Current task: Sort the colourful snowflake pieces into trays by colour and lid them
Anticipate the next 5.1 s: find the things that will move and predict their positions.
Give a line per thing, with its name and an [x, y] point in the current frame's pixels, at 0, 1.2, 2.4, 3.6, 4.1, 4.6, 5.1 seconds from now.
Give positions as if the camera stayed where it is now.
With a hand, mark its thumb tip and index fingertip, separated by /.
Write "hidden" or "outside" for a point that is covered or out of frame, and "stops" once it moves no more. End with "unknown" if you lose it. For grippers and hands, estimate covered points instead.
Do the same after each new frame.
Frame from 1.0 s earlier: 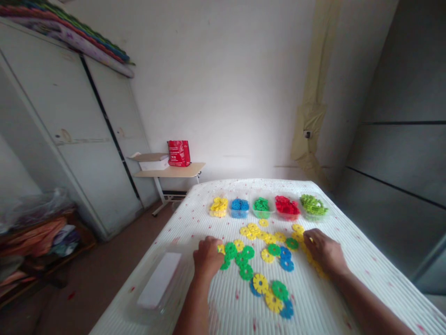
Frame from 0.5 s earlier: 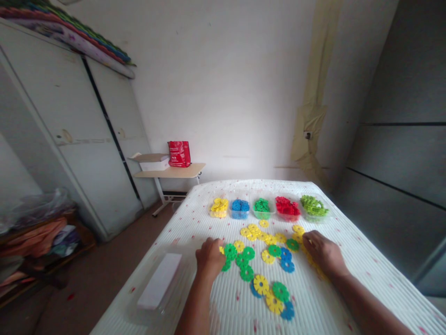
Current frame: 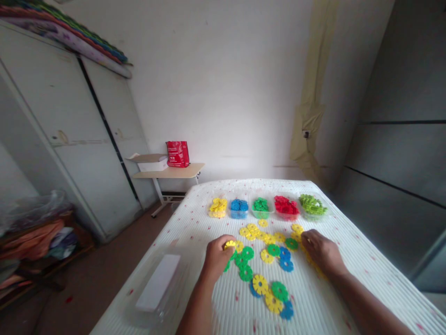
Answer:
yellow snowflake piece: [230, 245] [239, 245] hidden hidden hidden hidden hidden
green snowflake piece: [291, 244] [291, 244] [292, 243] [272, 240] hidden hidden hidden
green snowflake piece: [273, 249] [273, 249] [273, 249] [271, 240] hidden hidden hidden
bunch of green snowflake pieces: [240, 261] [240, 261] [240, 261] [240, 261] [240, 261] [252, 257] [250, 259]
left hand: [229, 249]/[235, 241] [236, 247]/[238, 238] [222, 249]/[223, 237] [228, 247]/[235, 240] [228, 248]/[235, 242] [249, 256]/[258, 253] [246, 255]/[254, 255]
right hand: [304, 237]/[303, 242] [302, 238]/[301, 242] [291, 244]/[287, 238] [272, 243]/[271, 238] [273, 226]/[272, 227] [294, 248]/[287, 244] [282, 257]/[280, 249]

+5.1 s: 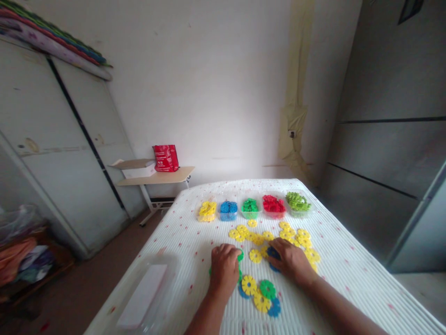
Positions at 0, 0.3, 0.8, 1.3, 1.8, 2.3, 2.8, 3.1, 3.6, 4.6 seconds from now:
small stack of blue snowflake pieces: [272, 257] [273, 257] [277, 260] [277, 264] [277, 264] [277, 264] [277, 264] [277, 264] [278, 264] [270, 279]
yellow snowflake piece: [249, 285] [249, 285] [249, 285] [249, 285] [249, 285] [249, 285] [249, 285] [249, 285] [246, 273] [243, 251]
blue snowflake piece: [242, 291] [242, 291] [242, 291] [242, 291] [242, 291] [242, 291] [242, 291] [242, 291] [240, 276] [242, 265]
blue snowflake piece: [274, 307] [274, 307] [274, 307] [274, 307] [274, 307] [274, 307] [274, 307] [274, 307] [274, 307] [270, 293]
bunch of green snowflake pieces: [239, 262] [239, 262] [239, 263] [240, 262] [239, 262] [239, 262] [237, 255] [234, 267] [219, 259] [233, 260]
left hand: [234, 257]/[243, 256] [234, 257]/[243, 256] [234, 257]/[243, 256] [233, 257]/[243, 256] [233, 258]/[242, 256] [232, 257]/[241, 256] [234, 260]/[240, 254] [240, 276]/[244, 274] [244, 278]/[251, 269] [232, 256]/[238, 255]
right hand: [269, 256]/[268, 248] [269, 256]/[268, 250] [277, 257]/[271, 246] [279, 271]/[270, 258] [279, 272]/[271, 261] [279, 272]/[270, 260] [278, 272]/[271, 261] [279, 272]/[270, 259] [279, 272]/[270, 259] [274, 289]/[262, 275]

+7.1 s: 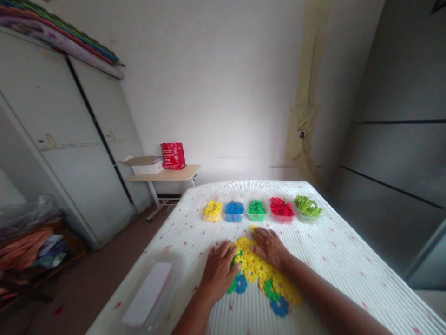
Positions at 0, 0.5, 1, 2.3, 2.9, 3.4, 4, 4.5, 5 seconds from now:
blue snowflake piece: [240, 283] [238, 290] [239, 289] hidden [235, 294] stops
blue snowflake piece: [279, 305] [280, 306] hidden hidden hidden [276, 283] stops
green snowflake piece: [272, 289] [272, 290] [268, 280] [272, 277] [272, 277] [272, 277] [272, 277] [278, 264] [277, 260]
bunch of green snowflake pieces: [232, 279] [230, 276] [233, 288] hidden [229, 275] [229, 276] [230, 270] stops
left hand: [237, 265]/[238, 248] [236, 281]/[235, 258] [236, 300]/[242, 266] unknown
right hand: [252, 248]/[251, 234] [271, 284]/[261, 249] [280, 295]/[267, 256] [281, 262]/[273, 249] [280, 258]/[272, 250] [285, 257]/[276, 247] [286, 263]/[279, 256] [282, 268]/[275, 266] [274, 296]/[272, 281]

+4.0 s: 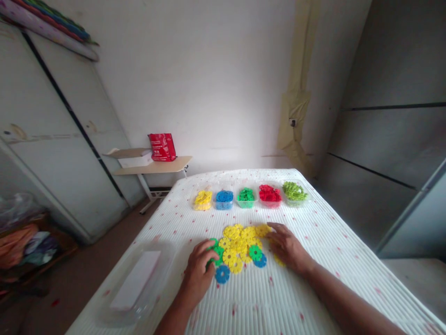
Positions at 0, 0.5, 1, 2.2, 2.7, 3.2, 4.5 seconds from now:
blue snowflake piece: [222, 274] [222, 274] [222, 274] [238, 274] stops
blue snowflake piece: [260, 261] [260, 261] [259, 261] [260, 263] [243, 272] [241, 275] [241, 276]
green snowflake piece: [256, 252] [262, 245] stops
left hand: [209, 263]/[217, 262] [206, 264]/[217, 268] [215, 275]/[219, 272] [235, 288]/[238, 269] [204, 252]/[211, 250] [207, 253]/[213, 252] [198, 253]/[206, 247]
right hand: [270, 244]/[264, 238] [266, 248]/[260, 247] [258, 272]/[257, 260] [264, 270]/[255, 256] [247, 282]/[236, 265] [243, 283]/[240, 275] [241, 284]/[241, 277]

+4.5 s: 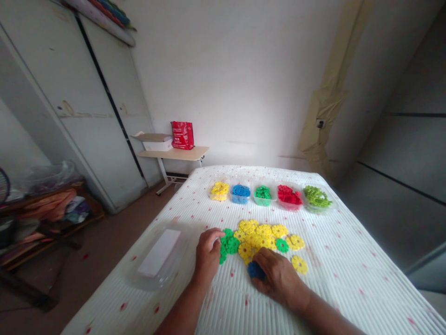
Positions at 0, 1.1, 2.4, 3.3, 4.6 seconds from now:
blue snowflake piece: [254, 270] [249, 224] hidden hidden hidden
blue snowflake piece: [256, 270] [251, 224] hidden hidden hidden
green snowflake piece: [282, 245] hidden [283, 246] [286, 248] [237, 255]
bunch of green snowflake pieces: [229, 244] [229, 244] [236, 242] [239, 244] [228, 244]
left hand: [215, 240]/[224, 236] [216, 241]/[224, 237] [232, 245]/[236, 236] [238, 252]/[241, 243] [215, 238]/[221, 235]
right hand: [256, 278]/[256, 271] [251, 229]/[249, 221] [281, 253]/[279, 241] [280, 251]/[279, 245] [237, 264]/[237, 257]

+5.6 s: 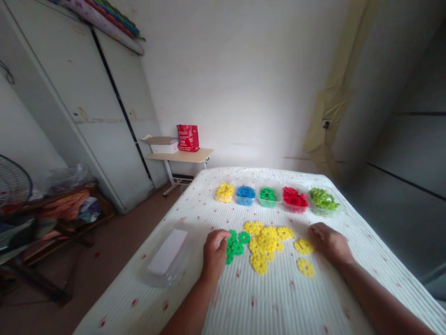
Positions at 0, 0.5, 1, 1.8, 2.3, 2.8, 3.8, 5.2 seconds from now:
green snowflake piece: [238, 248] [238, 248] [240, 256] [247, 270] stops
bunch of green snowflake pieces: [234, 245] [234, 244] [235, 246] [237, 250] [236, 253] stops
left hand: [224, 238]/[229, 237] [225, 240]/[230, 234] [223, 245]/[233, 247] [231, 255]/[236, 242] [233, 263]/[238, 247] [235, 260]/[239, 245] [266, 254]/[269, 242] [239, 224]/[244, 219]

